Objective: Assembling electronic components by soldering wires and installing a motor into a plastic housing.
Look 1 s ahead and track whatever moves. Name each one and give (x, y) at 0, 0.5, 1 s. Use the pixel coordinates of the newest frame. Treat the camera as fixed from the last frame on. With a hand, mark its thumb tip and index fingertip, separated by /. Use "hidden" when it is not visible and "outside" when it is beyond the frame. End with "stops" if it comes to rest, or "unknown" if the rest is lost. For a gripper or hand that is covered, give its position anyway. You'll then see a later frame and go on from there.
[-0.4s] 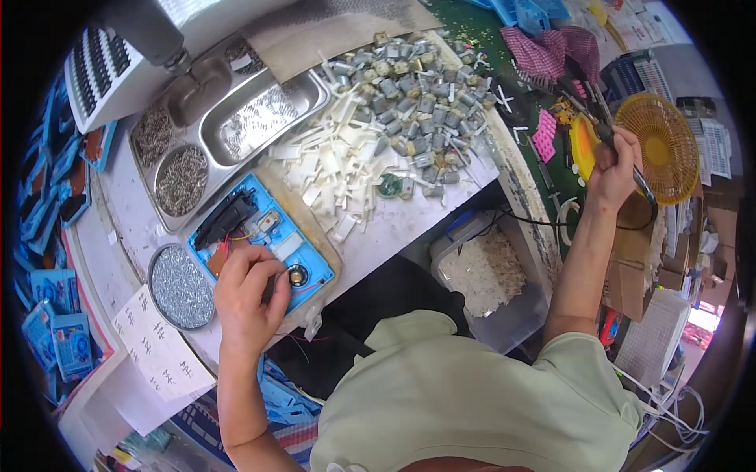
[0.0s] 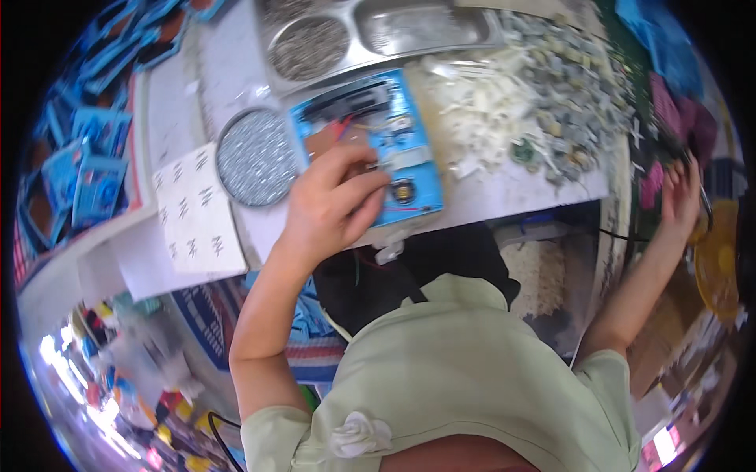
black corded soldering iron: (688, 168) (672, 155) (672, 155)
left hand: (374, 188)/(382, 177) (375, 186)/(382, 171) (378, 152)/(396, 128)
right hand: (690, 163)/(681, 150) (424, 121)/(440, 112) (418, 119)/(434, 116)

